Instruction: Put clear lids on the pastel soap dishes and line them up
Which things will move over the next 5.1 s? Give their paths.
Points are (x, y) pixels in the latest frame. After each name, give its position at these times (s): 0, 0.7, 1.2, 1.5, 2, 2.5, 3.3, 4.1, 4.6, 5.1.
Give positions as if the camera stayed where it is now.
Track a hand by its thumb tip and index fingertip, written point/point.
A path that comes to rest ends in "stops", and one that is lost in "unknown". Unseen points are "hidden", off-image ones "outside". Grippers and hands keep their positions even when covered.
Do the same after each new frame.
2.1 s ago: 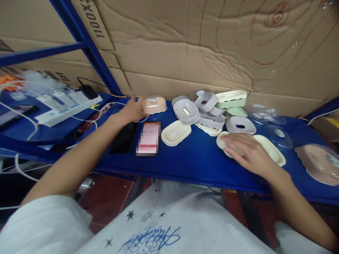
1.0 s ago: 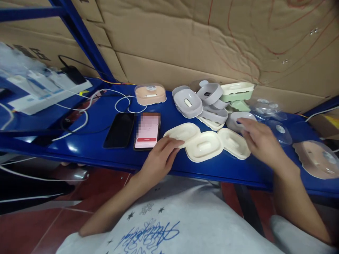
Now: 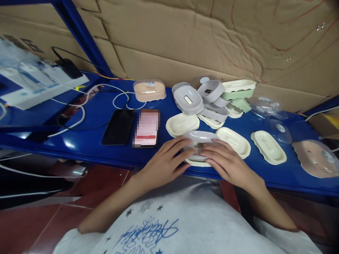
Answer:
cream soap dish base: (182, 125) (182, 125) (182, 125) (182, 125) (182, 125) (182, 125) (182, 125) (182, 125) (198, 139) (195, 142)
lavender slotted soap tray: (201, 144) (203, 150) (202, 150) (200, 151) (198, 150) (196, 151) (159, 98) (149, 84) stops
clear lid with sticker: (201, 82) (201, 82) (200, 81) (200, 81) (199, 145) (196, 146) (159, 90) (149, 78) stops
left hand: (188, 163)/(196, 153) (189, 166)/(195, 157) (189, 166)/(195, 157) (190, 167)/(193, 157) (189, 163)/(191, 138) (188, 164)/(190, 135) (161, 114)/(146, 83) (151, 86)/(135, 68) (194, 158)/(200, 152) (188, 159)/(194, 153)
right hand: (210, 161)/(198, 155) (222, 109)/(214, 104) (194, 73)/(206, 76) (209, 80)/(212, 79) (205, 165)/(198, 146) (207, 164)/(195, 153) (216, 147)/(210, 130) (212, 142)/(207, 133) (232, 126)/(227, 119) (243, 111)/(239, 108)

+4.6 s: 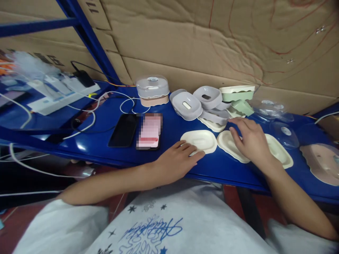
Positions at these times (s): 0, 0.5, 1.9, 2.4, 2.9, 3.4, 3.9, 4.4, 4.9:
cream soap dish base: (199, 142) (195, 145) (195, 150) (195, 149) (194, 156) hidden hidden hidden hidden
lavender slotted soap tray: (207, 97) (207, 97) (207, 97) (205, 96) (193, 147) (194, 148) (195, 151) (194, 153) (193, 154)
clear lid with sticker: (255, 107) (256, 109) (254, 128) (249, 128) (242, 129) (242, 129) (228, 128) (194, 147) (194, 149)
left hand: (195, 161)/(201, 155) (188, 161)/(195, 156) (187, 161)/(191, 159) (187, 161)/(189, 159) (186, 159)/(195, 144) (186, 158)/(192, 150) (187, 164)/(191, 148) (189, 167)/(191, 139) (190, 169)/(192, 140)
right hand: (232, 130)/(227, 123) (245, 114)/(241, 111) (253, 137)/(254, 126) (208, 107)/(206, 100) (212, 165)/(202, 157) (223, 155)/(216, 140) (231, 145)/(232, 125) (205, 164)/(199, 142) (204, 166)/(199, 143)

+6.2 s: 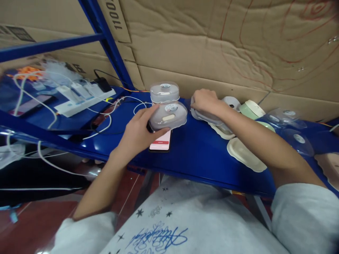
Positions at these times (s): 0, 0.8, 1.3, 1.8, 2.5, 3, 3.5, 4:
cream soap dish base: (246, 155) (246, 155) (246, 155) (246, 155) (246, 155) (246, 155) (247, 152) (231, 160)
lavender slotted soap tray: (168, 118) (187, 114) stops
clear lid with sticker: (169, 112) (187, 110) stops
lavender slotted soap tray: (204, 113) (203, 88) (219, 107) (235, 125) (226, 126) stops
lavender slotted soap tray: hidden (216, 138) (204, 147) (203, 138) (192, 130) (203, 169) (199, 158) (207, 156)
cream soap dish base: hidden hidden hidden hidden (199, 157) (194, 132) stops
left hand: (167, 129)/(161, 106) (180, 117)/(184, 100) (201, 170)/(208, 160) (196, 152)/(207, 146) (195, 144)/(202, 131) (211, 191)/(213, 177) (200, 172)/(205, 163) (205, 173)/(213, 163)
right hand: (192, 106)/(194, 103) (211, 83)/(211, 86) unknown

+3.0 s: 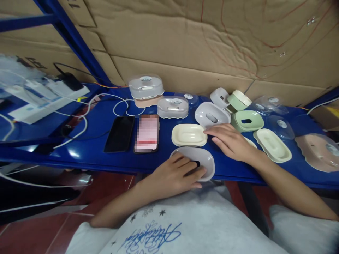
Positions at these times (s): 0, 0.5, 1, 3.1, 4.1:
cream soap dish base: (247, 143) (235, 143) (219, 154) hidden hidden
lavender slotted soap tray: (194, 164) (189, 153) (198, 150) (203, 150) (202, 149)
clear lid with sticker: (187, 99) (187, 99) (187, 99) (190, 97) (189, 87)
left hand: (202, 185)/(204, 171) (191, 168)/(195, 158) (196, 168)/(203, 157) (192, 171)/(195, 161) (191, 171)/(195, 161)
right hand: (213, 140)/(203, 134) (234, 153)/(232, 146) (216, 170)/(220, 159) (190, 108)/(186, 94) (186, 89)/(188, 82)

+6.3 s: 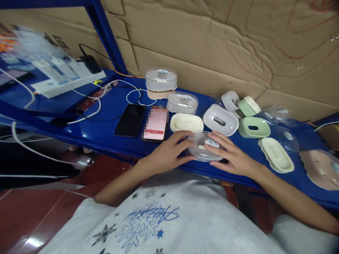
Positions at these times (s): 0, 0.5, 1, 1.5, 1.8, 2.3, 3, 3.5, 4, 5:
lavender slotted soap tray: (221, 120) (221, 120) (221, 120) (221, 120) (220, 119) (202, 140) (201, 140) (200, 141) (201, 140) (200, 143)
lavender slotted soap tray: (206, 148) (205, 148) (210, 90) (197, 94) stops
cream soap dish base: (186, 123) (186, 123) (192, 133) (194, 140) (195, 141) (199, 151) hidden hidden hidden hidden
clear lid with sticker: (206, 144) (206, 143) (211, 84) (198, 89) stops
clear lid with sticker: (216, 101) (216, 101) (216, 101) (216, 101) (216, 101) (216, 101) (216, 101) (216, 100) (217, 99) (200, 137)
left hand: (193, 157)/(195, 148) (193, 158)/(196, 148) (194, 155)/(200, 147) (192, 155)/(199, 152) (191, 152)/(197, 145) (192, 153)/(201, 140) (192, 153)/(196, 148) (192, 153)/(196, 148) (192, 153)/(197, 148) (192, 154)/(197, 130)
right hand: (212, 162)/(205, 146) (212, 163)/(205, 148) (211, 99)/(209, 81) (218, 100)/(213, 93) (222, 136)/(217, 127) (210, 157)/(202, 145) (228, 118)/(218, 109) unknown

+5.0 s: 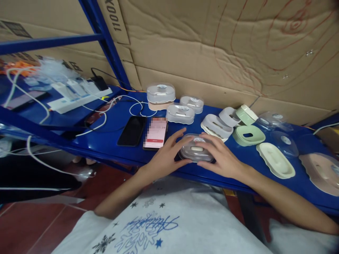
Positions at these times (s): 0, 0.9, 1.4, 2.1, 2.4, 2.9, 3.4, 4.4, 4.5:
lavender slotted soap tray: (197, 150) (208, 127) (190, 101) (193, 101) stops
clear lid with sticker: (197, 144) (209, 121) (190, 96) (194, 96) stops
cream soap dish base: (214, 134) (214, 134) (214, 134) (214, 134) (214, 134) (214, 134) (214, 134) (217, 140) (218, 142)
left hand: (190, 160)/(194, 137) (190, 154)/(190, 132) (191, 164)/(197, 153) (195, 158)/(196, 155) (197, 158)/(197, 154) (197, 158)/(196, 153) (196, 158)/(196, 153) (211, 144)/(214, 139) (212, 149)/(214, 147)
right hand: (198, 164)/(194, 143) (212, 140)/(209, 125) (192, 110)/(188, 92) (230, 162)/(224, 147) (225, 174)/(216, 163) (230, 150)/(223, 147) (229, 149)/(223, 147) (226, 140)/(226, 134) (227, 142)/(225, 136)

